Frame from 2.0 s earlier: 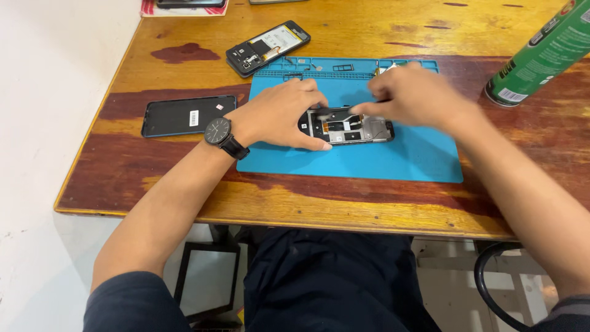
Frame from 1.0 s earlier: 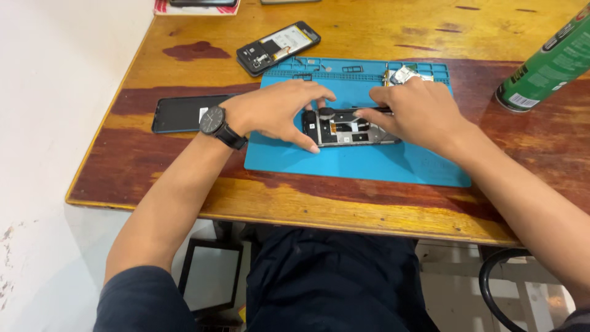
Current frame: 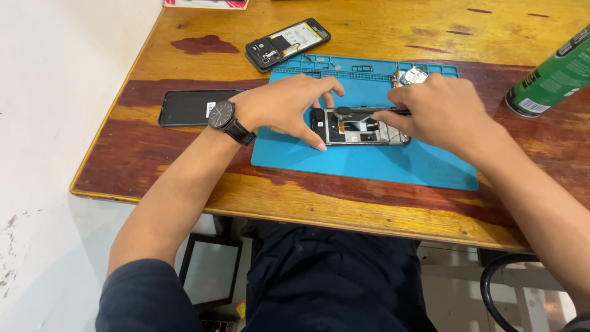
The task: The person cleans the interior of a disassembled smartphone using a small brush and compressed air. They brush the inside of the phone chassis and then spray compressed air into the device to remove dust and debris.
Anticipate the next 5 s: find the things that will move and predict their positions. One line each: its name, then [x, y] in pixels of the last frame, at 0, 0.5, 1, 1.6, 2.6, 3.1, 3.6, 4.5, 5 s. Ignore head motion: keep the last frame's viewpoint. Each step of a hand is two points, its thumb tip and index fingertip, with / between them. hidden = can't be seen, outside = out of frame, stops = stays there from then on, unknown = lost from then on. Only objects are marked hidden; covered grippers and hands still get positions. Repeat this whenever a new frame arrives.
small black brush: [378, 113] [396, 115] [392, 115] [391, 108] [401, 117] [393, 121] [378, 122] [406, 111] [403, 117]
left hand: [319, 150]/[340, 95] [320, 151]/[337, 100] [320, 152]/[343, 119] [322, 154]/[341, 124] [322, 154]/[338, 104] [322, 153]/[335, 105] stops
right hand: [378, 121]/[399, 109] [395, 123]/[431, 121] [395, 120]/[431, 115] [390, 112]/[423, 108] [399, 124]/[443, 118] [394, 125]/[434, 121] [379, 129]/[405, 124] [406, 121]/[442, 117] [398, 122]/[434, 119]

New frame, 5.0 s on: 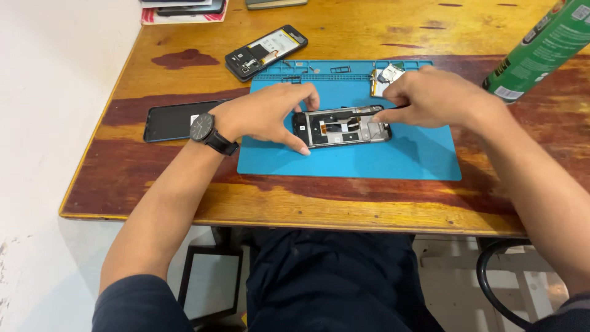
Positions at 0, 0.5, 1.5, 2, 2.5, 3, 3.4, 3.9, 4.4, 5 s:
disassembled phone chassis: [342, 126] [342, 144] [341, 149] [341, 149] [341, 149] [341, 149] [341, 149] [340, 150] [344, 141] [345, 140]
small black brush: [382, 113] [411, 46] [383, 107] stops
small thin metal blade: hidden hidden [269, 117] [337, 101] [347, 107] [348, 109] [347, 105] [346, 126] [351, 110] [350, 119]
left hand: [303, 156]/[312, 109] [300, 165]/[317, 122] [272, 110]/[269, 109] [339, 106]/[336, 104] [340, 104]/[341, 95] [343, 115]/[338, 112] [344, 116]/[337, 113] [311, 176]/[317, 125] [317, 165]/[322, 117] [322, 168]/[326, 124]
right hand: [378, 119]/[412, 112] [417, 48]/[437, 48] [384, 97]/[388, 88] [344, 137]/[348, 110] [354, 117]/[356, 114] [350, 112]/[350, 103] [354, 107]/[349, 102] [350, 126]/[348, 120] [355, 112]/[353, 107] [357, 118]/[352, 112]

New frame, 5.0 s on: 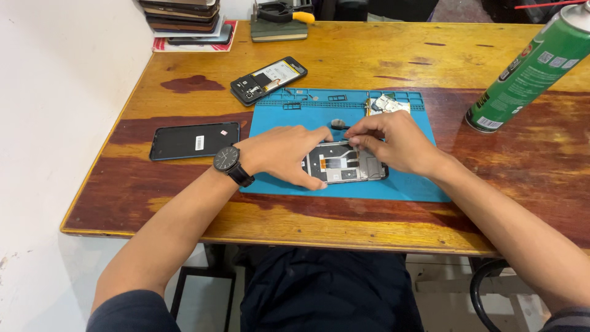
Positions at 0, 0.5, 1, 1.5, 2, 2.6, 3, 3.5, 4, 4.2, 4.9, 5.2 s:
small thin metal blade: [347, 142] [344, 147] [335, 152] [339, 150] [332, 155] [331, 156] [340, 151] hidden hidden hidden [346, 143] [343, 150]
left hand: [319, 187]/[323, 145] [317, 188]/[325, 147] [317, 189]/[323, 143] [317, 188]/[322, 144] [319, 188]/[323, 145] [320, 189]/[326, 144] [319, 189]/[325, 145] [319, 189]/[323, 144] [320, 190]/[324, 143] [317, 188]/[322, 146] [321, 189]/[335, 160] [317, 185]/[305, 159]
right hand: [353, 141]/[348, 135] [349, 149]/[349, 146] [347, 149]/[341, 146] [347, 151]/[340, 149] [353, 155]/[336, 151] [348, 154]/[334, 148] [356, 151]/[337, 147] [350, 154]/[334, 149] [346, 152]/[333, 148] [347, 156]/[332, 151] [356, 144]/[347, 139] [351, 150]/[344, 144]

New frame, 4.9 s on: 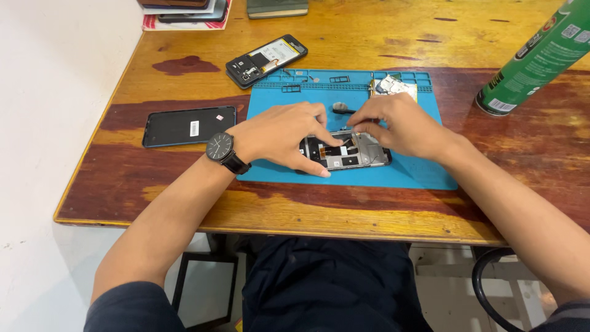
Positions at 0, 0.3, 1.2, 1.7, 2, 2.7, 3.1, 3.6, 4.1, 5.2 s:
left hand: [322, 179]/[336, 147] [318, 174]/[305, 147] [314, 181]/[311, 134] [315, 183]/[318, 132] [315, 183]/[316, 132] [316, 183]/[317, 132] [315, 184]/[317, 133] [317, 183]/[319, 132] [325, 181]/[324, 134] [319, 160]/[313, 149]
right hand: [359, 130]/[349, 125] [353, 137]/[346, 131] [351, 143]/[333, 136] [353, 142]/[333, 134] [350, 140]/[332, 134] [355, 141]/[333, 132] [357, 142]/[337, 134] [362, 144]/[342, 134] [365, 142]/[347, 135] [362, 142]/[348, 135]

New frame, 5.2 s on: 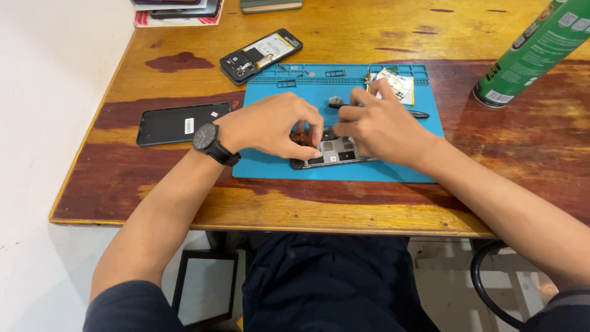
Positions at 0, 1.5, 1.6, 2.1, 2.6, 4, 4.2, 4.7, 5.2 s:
disassembled phone chassis: [336, 148] [327, 144] [326, 144] [328, 145] [335, 142] [331, 149] [320, 144] stops
small thin metal blade: hidden hidden hidden hidden [355, 115] [343, 127] [339, 132] [332, 133] [331, 138]
left hand: [312, 155]/[307, 145] [308, 154]/[298, 139] [307, 155]/[298, 139] [307, 155]/[299, 140] [314, 174]/[301, 138] [323, 193]/[341, 100] [306, 188]/[334, 112] [322, 152]/[324, 131] [320, 132]/[323, 123]
right hand: [356, 136]/[342, 130] [351, 137]/[348, 133] [351, 136]/[350, 134] [346, 136]/[342, 133] [359, 115]/[350, 110] [349, 129]/[346, 125] [345, 132]/[343, 126] [347, 137]/[336, 134] [351, 139]/[336, 138]

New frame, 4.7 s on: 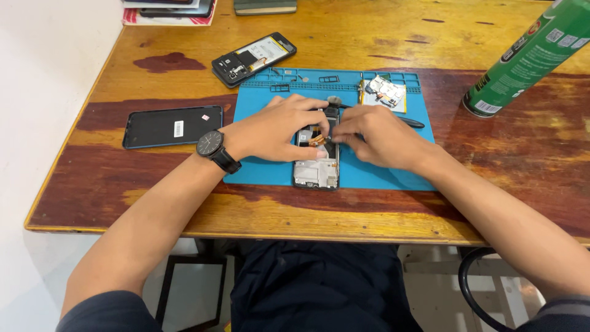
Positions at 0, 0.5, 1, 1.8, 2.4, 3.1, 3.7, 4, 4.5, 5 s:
small black brush: [377, 113] [377, 113] [377, 113] [377, 113] [377, 113] [377, 117] [386, 100] [385, 106] [349, 137] [341, 144]
small thin metal blade: [329, 140] [328, 145] [325, 152] [326, 151] [326, 165] hidden hidden hidden hidden hidden
left hand: [318, 159]/[321, 138] [317, 139]/[320, 130] [313, 142]/[318, 129] [312, 143]/[319, 130] [314, 142]/[318, 130] [308, 132]/[321, 110] [315, 155]/[313, 130] [315, 159]/[314, 129] [310, 160]/[310, 127] [306, 160]/[308, 127]
right hand: [344, 145]/[333, 141] [348, 146]/[333, 145] [349, 148]/[334, 146] [347, 147]/[336, 146] [348, 160]/[337, 159] [378, 128]/[376, 114] [387, 108]/[378, 92] [374, 109]/[370, 97] [343, 165]/[339, 150] [347, 161]/[349, 152]

